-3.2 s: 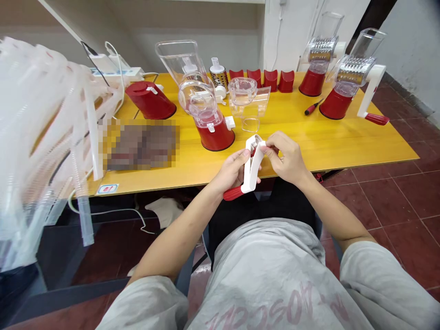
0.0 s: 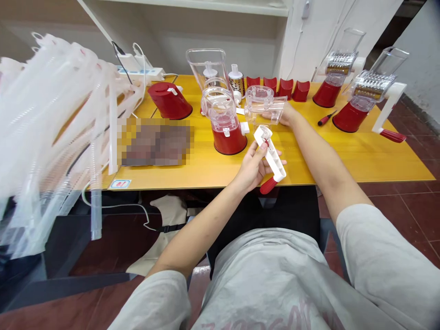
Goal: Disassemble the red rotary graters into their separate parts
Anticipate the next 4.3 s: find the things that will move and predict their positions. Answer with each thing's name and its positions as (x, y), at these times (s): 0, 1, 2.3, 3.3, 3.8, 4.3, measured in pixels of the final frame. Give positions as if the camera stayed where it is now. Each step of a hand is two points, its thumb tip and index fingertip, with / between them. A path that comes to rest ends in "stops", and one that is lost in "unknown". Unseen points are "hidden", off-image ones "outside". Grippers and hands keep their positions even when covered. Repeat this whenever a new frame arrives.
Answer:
white crank handle with red grip: (272, 158) (287, 142) (270, 105) (263, 99) stops
clear plastic grater housing: (263, 107) (263, 107) (263, 107) (307, 90) (322, 89) (329, 89)
left hand: (272, 139)/(267, 144) (274, 155)/(254, 142) (291, 172)/(289, 165) (294, 177)/(296, 176) (249, 149)/(237, 135) (241, 141)/(216, 112)

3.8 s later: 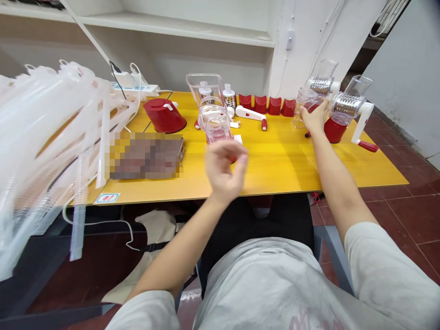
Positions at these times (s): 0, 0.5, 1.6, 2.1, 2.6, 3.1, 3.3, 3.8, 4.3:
clear plastic grater housing: (211, 106) (212, 108) (268, 133) (276, 137) (307, 139) (315, 136) (311, 138) (315, 135) (322, 134)
red grater base: (220, 142) (224, 150) (264, 174) (267, 170) (269, 172) (246, 155) stops
left hand: (243, 160)/(232, 147) (235, 153)/(211, 126) (270, 171)/(264, 148) (275, 175)/(260, 147) (276, 176)/(263, 149) (251, 159)/(233, 136) (248, 157)/(232, 136) (248, 157)/(233, 136) (252, 167)/(232, 135)
right hand: (302, 110)/(321, 97) (304, 117)/(316, 107) (270, 172)/(292, 129) (262, 173)/(286, 140) (288, 170)/(311, 135) (303, 149)/(322, 126) (299, 150)/(318, 127) (307, 147)/(327, 131) (310, 148)/(337, 126)

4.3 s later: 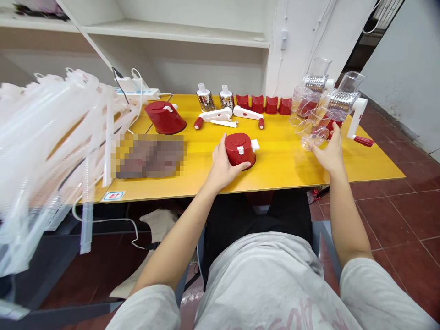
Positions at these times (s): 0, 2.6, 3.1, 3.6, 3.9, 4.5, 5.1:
red grater base: (240, 150) (202, 124) stops
red grater base: (333, 126) (360, 104) (258, 163) (263, 165) (263, 165) (267, 159) (266, 160)
clear plastic grater housing: (344, 96) (407, 41) (262, 120) (259, 128) (259, 128) (262, 122) (261, 122)
perforated steel grating drum: (342, 101) (414, 44) (262, 129) (260, 137) (259, 135) (263, 128) (262, 129)
white crank handle with red grip: (356, 120) (422, 108) (293, 141) (288, 144) (288, 145) (288, 155) (294, 138)
left hand: (249, 165)/(229, 134) (250, 168)/(247, 152) (262, 171)/(251, 146) (265, 172)/(257, 151) (270, 171)/(259, 147) (279, 155)/(258, 143) (277, 157)/(260, 143)
right hand: (306, 145)/(332, 122) (429, 73)/outside (284, 139)/(287, 126) (278, 153)/(281, 127) (283, 160)/(287, 125) (281, 158)/(287, 131) (291, 144)/(288, 121)

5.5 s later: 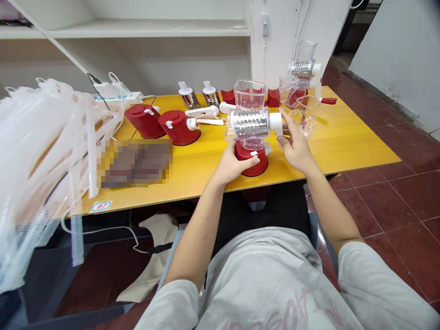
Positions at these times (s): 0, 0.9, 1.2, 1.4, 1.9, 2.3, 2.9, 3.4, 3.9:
red grater base: (252, 159) (236, 141) (199, 143) (196, 143) (188, 144) stops
clear plastic grater housing: (250, 115) (292, 81) (280, 88) (273, 93) (236, 141) (237, 146) (230, 142) (237, 145) (246, 144)
perforated steel grating drum: (250, 123) (288, 93) (277, 100) (270, 106) (235, 146) (235, 150) (227, 145) (226, 150) (224, 153)
white crank handle with red grip: (278, 126) (315, 109) (306, 112) (300, 117) (268, 155) (267, 166) (259, 160) (280, 138) (276, 151)
left hand: (262, 160)/(249, 139) (241, 141)/(228, 122) (204, 143)/(185, 120) (202, 145)/(180, 122) (229, 155)/(221, 137) (224, 154)/(227, 158) (217, 149)/(226, 152) (224, 155)/(226, 151) (209, 148)/(221, 150)
right hand: (277, 135)/(277, 110) (308, 122)/(320, 92) (301, 126)/(311, 94) (295, 130)/(302, 101) (267, 158)/(263, 136) (263, 169)/(260, 161) (261, 153)/(254, 165) (274, 138)/(275, 136) (250, 157)/(261, 131)

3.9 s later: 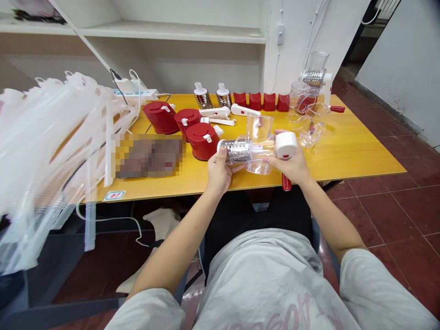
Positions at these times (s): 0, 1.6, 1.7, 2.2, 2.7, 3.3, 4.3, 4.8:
clear plastic grater housing: (258, 145) (344, 120) stops
perforated steel grating drum: (235, 152) (237, 149) (237, 149) (237, 150) (238, 149) (235, 149) (260, 99) (243, 109)
white crank handle with red grip: (286, 154) (341, 143) (341, 143) (340, 143) (338, 144) (344, 138) (277, 87) (252, 93)
left hand: (224, 146)/(232, 150) (225, 143)/(224, 147) (225, 143)/(223, 148) (226, 143)/(222, 149) (228, 143)/(223, 149) (218, 140)/(227, 144) (242, 150)/(239, 154) (251, 156)/(247, 162)
right hand: (261, 158)/(273, 133) (354, 126)/(347, 125) (354, 126)/(348, 125) unknown

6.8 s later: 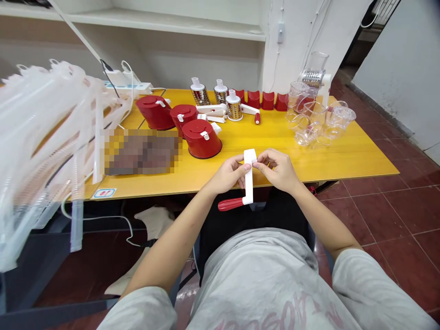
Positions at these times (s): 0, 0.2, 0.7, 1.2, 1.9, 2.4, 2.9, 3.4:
white crank handle with red grip: (249, 176) (249, 176) (243, 169) (247, 155) (245, 156) (246, 159) (248, 160) (250, 163)
left hand: (253, 165)/(255, 165) (253, 164)/(256, 164) (242, 152)/(248, 153) (236, 162)/(239, 139) (249, 162)/(250, 147) (252, 165)/(252, 151) (253, 167)/(254, 154) (254, 170)/(256, 156)
right hand: (250, 165)/(257, 166) (253, 162)/(259, 166) (255, 161)/(259, 159) (262, 164)/(258, 155) (260, 165)/(257, 162) (257, 173)/(251, 175) (260, 171)/(256, 179) (264, 172)/(262, 181)

